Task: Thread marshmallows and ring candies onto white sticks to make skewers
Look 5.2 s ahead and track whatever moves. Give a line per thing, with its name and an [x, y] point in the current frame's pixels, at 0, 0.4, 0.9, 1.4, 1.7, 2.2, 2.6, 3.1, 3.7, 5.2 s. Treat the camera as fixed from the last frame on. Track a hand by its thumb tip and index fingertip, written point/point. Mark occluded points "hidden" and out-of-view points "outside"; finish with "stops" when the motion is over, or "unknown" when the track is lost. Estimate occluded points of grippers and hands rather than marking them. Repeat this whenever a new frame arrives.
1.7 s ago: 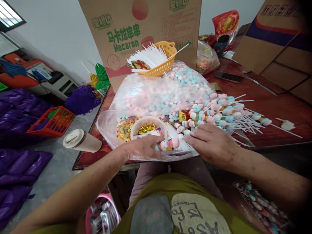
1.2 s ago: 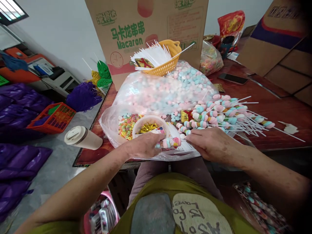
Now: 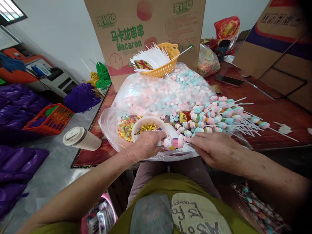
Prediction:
marshmallow candy skewer: [172, 143] [169, 146] [168, 145] [167, 147] [164, 150] [159, 151] [157, 155] [149, 166] [145, 160] [125, 156]
clear printed candy wrapper: [168, 143] [168, 147] [164, 147] [165, 148] [162, 151] [157, 153] [155, 156] [150, 165] [145, 160] [125, 156]
left hand: [164, 149]/[164, 141] [176, 156]/[171, 148] [157, 156]/[167, 149] [171, 160]/[173, 152] [166, 159]/[164, 161] [175, 153]/[170, 159] [173, 143]/[170, 155] [162, 151]/[161, 156] [158, 149]/[156, 158] [128, 147]/[130, 149]
right hand: [196, 145]/[196, 149] [185, 145]/[183, 148] [194, 139]/[194, 145] [193, 144]/[196, 150] [193, 148]/[197, 155] [184, 146]/[179, 149] [175, 141]/[178, 146] [175, 131]/[176, 139] [167, 142]/[161, 134] unknown

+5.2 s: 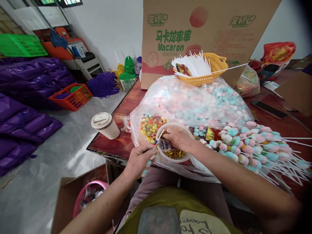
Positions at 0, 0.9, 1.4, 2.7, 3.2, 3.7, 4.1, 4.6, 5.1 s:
marshmallow candy skewer: [150, 159] [187, 162] [186, 171] [213, 192] hidden hidden hidden hidden hidden
clear printed candy wrapper: [150, 159] [187, 162] [186, 171] [213, 192] hidden hidden hidden hidden hidden
plastic bowl of gold twist ties: [174, 146] [174, 146] [174, 146] [174, 146] [174, 146] [172, 131] [179, 116] [167, 116] [188, 118]
stack of printed candy wrappers: [167, 145] [167, 145] [167, 145] [167, 145] [167, 145] [174, 135] [181, 118] [166, 120] [189, 122]
gold twist tie: hidden [203, 154] [193, 156] [202, 163] hidden hidden hidden hidden hidden
left hand: [156, 150]/[156, 153] [198, 149]/[193, 150] [194, 154]/[189, 164] [205, 168]/[210, 156] [246, 205]/[249, 200] [165, 123]/[163, 118] [169, 110]/[169, 101] [159, 106]/[160, 100] [182, 108]/[183, 101]

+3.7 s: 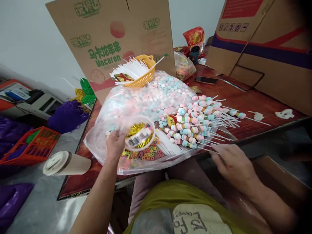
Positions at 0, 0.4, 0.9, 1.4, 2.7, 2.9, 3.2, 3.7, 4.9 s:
plastic bowl of gold twist ties: [138, 134] [139, 118] [129, 123] [146, 116] [148, 119] stops
stack of printed candy wrappers: [139, 137] [139, 120] [129, 127] [147, 121] [132, 147] [137, 145] [141, 143] [137, 145] [137, 145]
clear printed candy wrapper: hidden hidden hidden hidden hidden [134, 157] [134, 157] [145, 153] [143, 157]
left hand: [124, 131]/[122, 128] [124, 117]/[122, 110] [115, 118]/[115, 112] [136, 111]/[135, 104] [127, 140]/[129, 141] [129, 147]/[128, 142] [145, 150]/[144, 149] [146, 159]/[151, 157] [152, 161]/[156, 153]
right hand: [210, 153]/[207, 148] [151, 130]/[155, 134] [136, 125]/[135, 124] [152, 114]/[150, 117] [142, 143]/[142, 143] [149, 144]/[148, 141] [157, 145]/[158, 141] [154, 150]/[154, 151] [160, 157]/[160, 160]

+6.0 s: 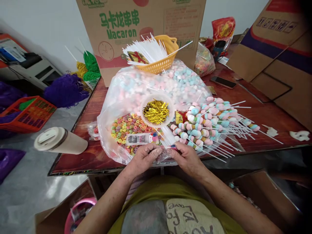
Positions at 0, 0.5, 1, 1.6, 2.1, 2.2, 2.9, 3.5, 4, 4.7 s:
clear printed candy wrapper: [164, 151] [154, 142] [161, 147] [165, 158] [162, 146] [161, 150] [158, 143] [160, 150] [165, 147] [170, 149]
marshmallow candy skewer: hidden [193, 145] [190, 146] [187, 161] [190, 148] [188, 158] [184, 142] [185, 153] [189, 143] [190, 148]
left hand: [163, 153]/[163, 155] [150, 148]/[156, 150] [152, 148]/[158, 152] [157, 153]/[162, 153] [152, 146]/[154, 153] [152, 146]/[154, 153] [146, 145]/[149, 153] [153, 148]/[154, 157] [151, 145]/[151, 156] [158, 149]/[156, 158]
right hand: [168, 150]/[174, 157] [201, 142]/[197, 144] [224, 154]/[210, 147] [216, 158]/[205, 153] [218, 159]/[207, 153] [223, 163]/[211, 159] [218, 157]/[210, 150] [222, 155]/[213, 152] [226, 153]/[218, 148] [225, 157]/[216, 154]

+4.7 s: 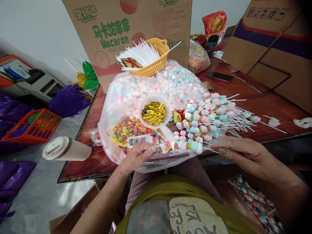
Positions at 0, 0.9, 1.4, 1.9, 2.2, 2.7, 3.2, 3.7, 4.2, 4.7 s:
clear printed candy wrapper: [161, 148] [164, 157] [162, 156] [165, 152] [153, 154] [159, 155] [152, 156] [155, 155] [163, 148] [158, 151]
marshmallow candy skewer: [187, 146] [174, 156] [175, 151] [172, 151] [168, 152] [168, 155] [166, 154] [164, 154] [165, 148] [161, 150]
left hand: [156, 149]/[155, 158] [176, 174]/[174, 163] [166, 173]/[170, 156] [169, 165]/[174, 137] [160, 170]/[158, 167] [169, 173]/[166, 159] [155, 172]/[156, 166] [158, 173]/[162, 159] [168, 164]/[172, 140] [157, 163]/[160, 158]
right hand: [221, 152]/[211, 150] [196, 153]/[191, 155] [200, 143]/[192, 145] [187, 153]/[188, 156] [195, 152]/[192, 155] [188, 153]/[185, 157] [189, 152]/[188, 156] [183, 156]/[184, 157] [172, 150]/[175, 154] [176, 149]/[179, 154]

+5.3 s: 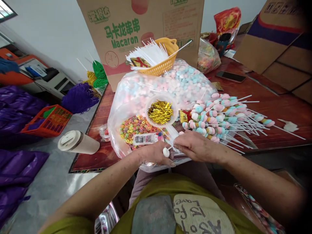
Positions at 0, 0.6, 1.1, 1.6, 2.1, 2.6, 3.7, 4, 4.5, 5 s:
clear printed candy wrapper: [166, 153] [162, 150] [159, 148] [167, 144] [162, 160] [166, 164] [148, 152] [149, 151] [146, 156] [145, 155]
marshmallow candy skewer: [166, 153] [160, 149] [160, 148] [167, 145] [162, 160] [166, 164] [148, 152] [149, 151] [146, 156] [145, 155]
right hand: [177, 145]/[185, 151] [192, 142]/[192, 146] [185, 147]/[190, 153] [175, 141]/[182, 146] [174, 137]/[176, 141] [165, 140]/[166, 144] [158, 122]/[162, 124] [159, 120]/[158, 123] [168, 125]/[167, 128] unknown

